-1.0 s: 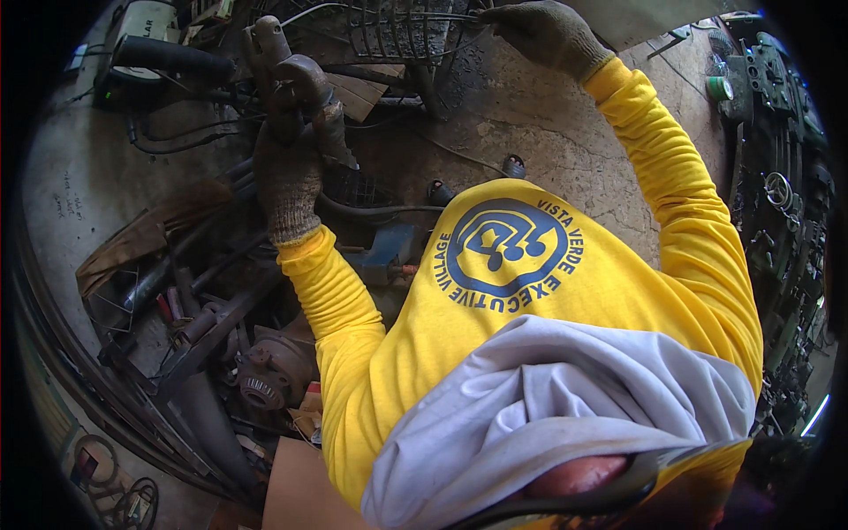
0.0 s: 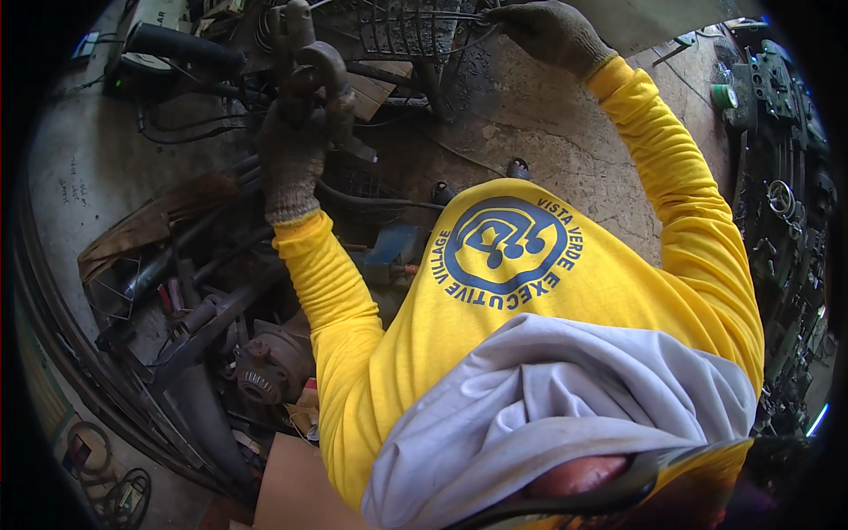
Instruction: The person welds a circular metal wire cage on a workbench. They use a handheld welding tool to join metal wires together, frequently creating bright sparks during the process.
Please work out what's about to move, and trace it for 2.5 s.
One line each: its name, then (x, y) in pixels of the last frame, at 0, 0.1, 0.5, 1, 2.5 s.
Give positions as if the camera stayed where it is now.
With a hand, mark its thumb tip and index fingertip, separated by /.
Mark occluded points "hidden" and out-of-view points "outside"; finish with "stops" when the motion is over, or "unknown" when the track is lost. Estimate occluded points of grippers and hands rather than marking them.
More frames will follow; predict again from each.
welding electrode holder: (313, 74) (294, 77) (278, 75) (263, 69) (262, 80)
left hand: (326, 107)/(304, 100) (311, 108)/(290, 96) (298, 121)/(287, 96) (278, 123)/(270, 94) (283, 121)/(271, 101)

